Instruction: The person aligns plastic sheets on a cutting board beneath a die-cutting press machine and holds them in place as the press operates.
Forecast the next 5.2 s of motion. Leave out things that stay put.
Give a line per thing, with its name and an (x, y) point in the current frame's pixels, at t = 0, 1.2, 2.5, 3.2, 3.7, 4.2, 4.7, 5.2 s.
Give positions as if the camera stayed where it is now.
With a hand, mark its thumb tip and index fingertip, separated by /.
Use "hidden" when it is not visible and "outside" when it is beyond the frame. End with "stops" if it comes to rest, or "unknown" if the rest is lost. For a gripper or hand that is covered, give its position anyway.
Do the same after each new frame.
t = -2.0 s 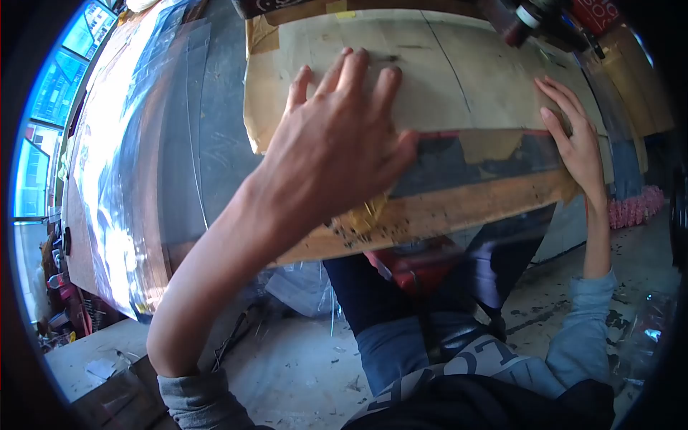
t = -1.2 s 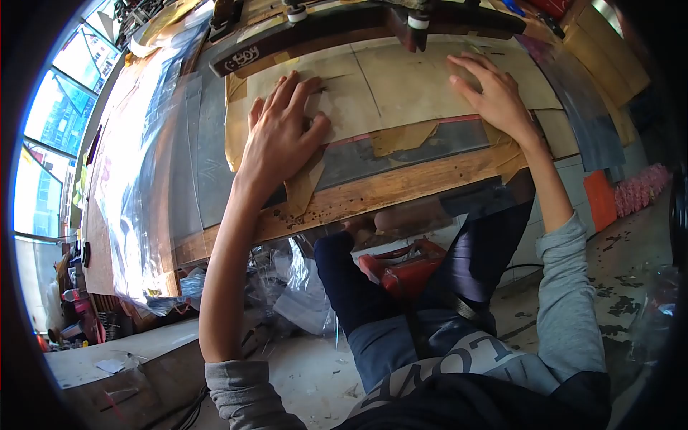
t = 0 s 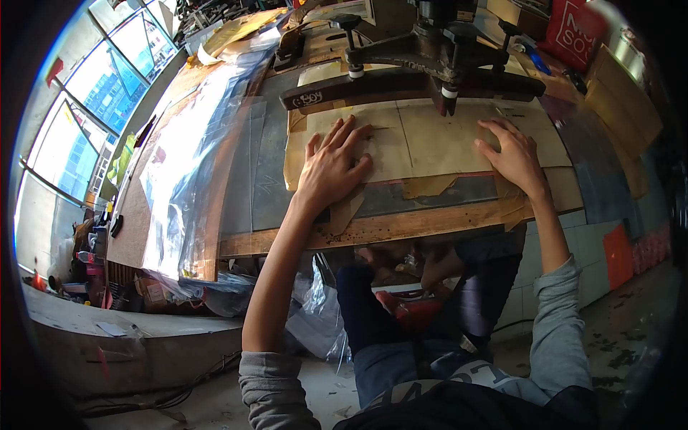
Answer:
clear plastic sheet: (425, 185) (460, 186) (461, 184) (453, 185) (459, 223) (448, 191) (439, 175) (438, 185)
left hand: (364, 160)/(365, 126) (447, 223)/(433, 198) (443, 223)/(434, 198) (416, 255)/(425, 229) (383, 242)/(390, 222) (407, 203)/(394, 164) (385, 147)/(384, 132) (389, 178)/(387, 147)
right hand: (480, 142)/(486, 124) (505, 218)/(500, 191) (505, 218)/(499, 191) (486, 240)/(496, 212) (540, 206)/(540, 189) (503, 160)/(506, 143) (498, 140)/(488, 111) (503, 157)/(496, 139)

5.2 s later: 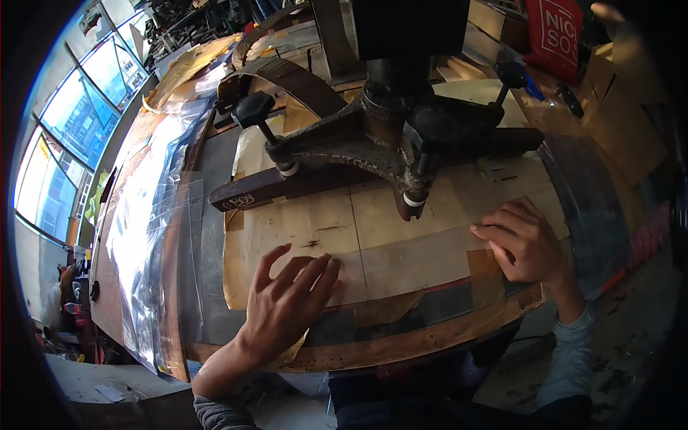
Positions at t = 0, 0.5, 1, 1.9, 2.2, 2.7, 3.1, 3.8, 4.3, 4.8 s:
clear plastic sheet: (398, 306) (398, 280) (399, 281) (399, 280) (397, 276) (392, 280) (393, 280) (393, 278) (399, 280) (393, 276)
left hand: (339, 297)/(334, 262) (346, 290)/(321, 225) (337, 279)/(318, 223) (333, 264)/(315, 213) (331, 254)/(313, 205) (343, 271)/(318, 226) (342, 270)/(317, 225) (335, 266)/(313, 221) unknown
right hand: (486, 249)/(478, 230) (465, 227)/(464, 188) (471, 219)/(475, 187) (478, 217)/(481, 195) (479, 212)/(481, 191) (484, 216)/(482, 195) (482, 215)/(480, 194) (480, 212)/(478, 191) stops

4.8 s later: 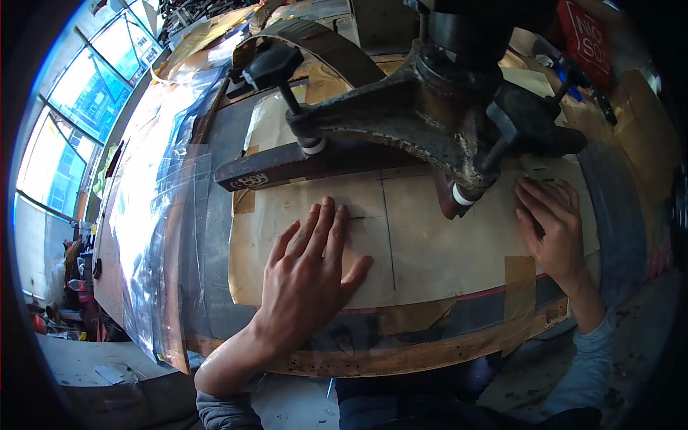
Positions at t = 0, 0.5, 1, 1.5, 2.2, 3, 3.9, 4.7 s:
clear plastic sheet: (425, 279) (421, 282) (429, 301) (460, 376) (461, 382) (460, 380) (455, 381) outside
left hand: (359, 259)/(339, 206) (362, 257)/(337, 205) (358, 254)/(338, 206) (410, 364)/(403, 339) (410, 374)/(407, 339) (407, 371)/(407, 336) (410, 363)/(407, 338) (386, 408)/(411, 400)
right hand: (523, 211)/(522, 190) (524, 210)/(522, 189) (517, 215)/(520, 204) (495, 339)/(513, 305) (506, 348)/(510, 312) (507, 348)/(508, 311) (486, 363)/(508, 322) (520, 362)/(524, 351)

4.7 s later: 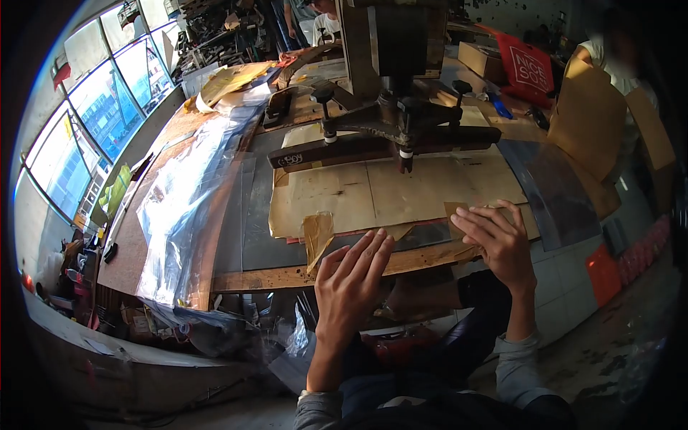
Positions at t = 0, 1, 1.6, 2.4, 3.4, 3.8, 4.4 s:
clear plastic sheet: (409, 247) (401, 313) (231, 268) (206, 221) stops
left hand: (377, 267)/(389, 237) (345, 315)/(352, 295) (196, 264)/(186, 240) (306, 227)/(306, 204) (339, 234)/(330, 215) (410, 235)/(401, 205) (411, 239)/(404, 210)
right hand: (462, 238)/(455, 219) (492, 328)/(478, 311) (530, 255)/(536, 224) (500, 142)/(497, 136) (506, 145)/(501, 136) (508, 144)/(503, 135) (517, 148)/(515, 141)

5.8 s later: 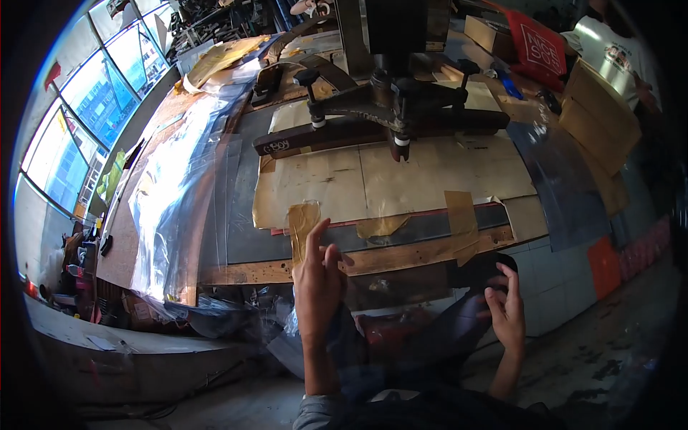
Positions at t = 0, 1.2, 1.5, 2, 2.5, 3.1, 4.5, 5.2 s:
clear plastic sheet: (409, 296) (395, 238) (400, 242) (401, 239) (408, 241) (409, 227) stops
left hand: (333, 247)/(327, 222) (328, 248)/(320, 228) (327, 250)/(319, 229) (329, 252)/(318, 230) (344, 256)/(332, 231) (395, 266)/(381, 239) (393, 263)/(383, 240) (377, 281)/(382, 258)
right hand: (486, 288)/(499, 264) (486, 229)/(487, 214) (486, 228)/(486, 215) (486, 228)/(485, 214) (496, 224)/(509, 207) (438, 252)/(435, 225) (437, 253)/(435, 226) (430, 279)/(435, 255)

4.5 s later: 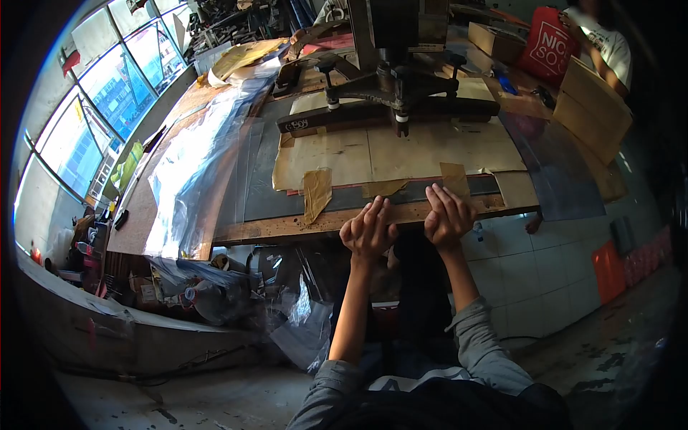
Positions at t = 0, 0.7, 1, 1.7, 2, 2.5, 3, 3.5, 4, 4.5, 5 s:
clear plastic sheet: (406, 185) (407, 187) (405, 196) (410, 168) (416, 236) (396, 186) (392, 187) (394, 183) stops
left hand: (394, 219)/(385, 199) (380, 240)/(384, 214) (357, 234)/(367, 213) (366, 188)/(372, 178) (383, 272)/(387, 230) (354, 162)/(353, 132) (352, 163)/(360, 139) (352, 163)/(359, 149) (337, 155)/(349, 143) (364, 176)/(349, 140) (352, 166)/(347, 134)
right hand: (433, 209)/(430, 187) (429, 238)/(431, 211) (451, 217)/(446, 204) (476, 157)/(467, 152) (506, 277)/(486, 244) (436, 157)/(437, 133) (443, 156)/(437, 133) (447, 154)/(442, 137) (454, 145)/(446, 136) (441, 157)/(444, 136) (441, 153)/(442, 133)

